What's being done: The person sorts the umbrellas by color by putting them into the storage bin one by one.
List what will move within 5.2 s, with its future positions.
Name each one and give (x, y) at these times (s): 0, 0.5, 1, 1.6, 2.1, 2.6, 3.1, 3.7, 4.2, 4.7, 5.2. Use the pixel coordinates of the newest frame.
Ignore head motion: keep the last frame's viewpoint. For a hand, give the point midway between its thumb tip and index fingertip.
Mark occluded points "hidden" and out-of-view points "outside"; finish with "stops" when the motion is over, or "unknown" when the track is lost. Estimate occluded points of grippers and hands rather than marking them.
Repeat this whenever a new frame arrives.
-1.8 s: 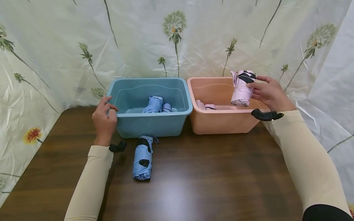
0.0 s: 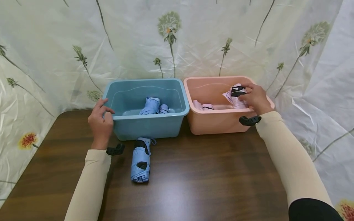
folded pink umbrella: (237, 97) (224, 103) stops
right hand: (245, 91) (246, 87) (246, 87) (248, 84) (247, 81) (234, 82) (219, 90) (199, 104) (184, 121) (173, 132) (163, 142)

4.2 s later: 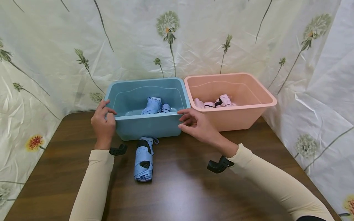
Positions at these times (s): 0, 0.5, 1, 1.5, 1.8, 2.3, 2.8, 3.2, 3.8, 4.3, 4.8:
folded blue umbrella: (144, 160) (144, 160) (144, 160) (144, 160) (144, 160) (144, 160) (143, 160) (144, 160) (146, 160) (147, 162) (152, 161)
right hand: (185, 119) (174, 131) (165, 141) (162, 145) (161, 143) (153, 144) (145, 146) (145, 148) (146, 151) (148, 152) (154, 151)

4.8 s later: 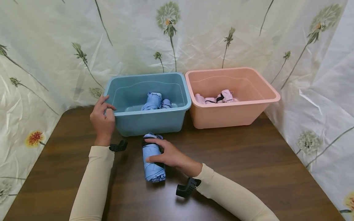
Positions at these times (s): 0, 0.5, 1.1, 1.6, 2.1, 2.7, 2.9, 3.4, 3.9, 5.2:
folded blue umbrella: (153, 158) (155, 152) (155, 146) (153, 142) (151, 130) (148, 112) (146, 106) (144, 98) (139, 90) (139, 95)
right hand: (154, 148) (157, 141) (158, 134) (156, 130) (153, 118) (152, 99) (151, 94) (149, 86) (145, 79) (146, 84)

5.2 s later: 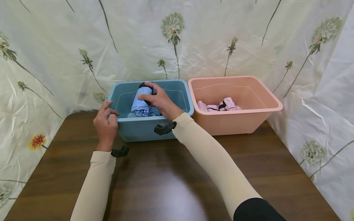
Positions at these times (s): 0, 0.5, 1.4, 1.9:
folded blue umbrella: (142, 101) (141, 102) (136, 112) (136, 112)

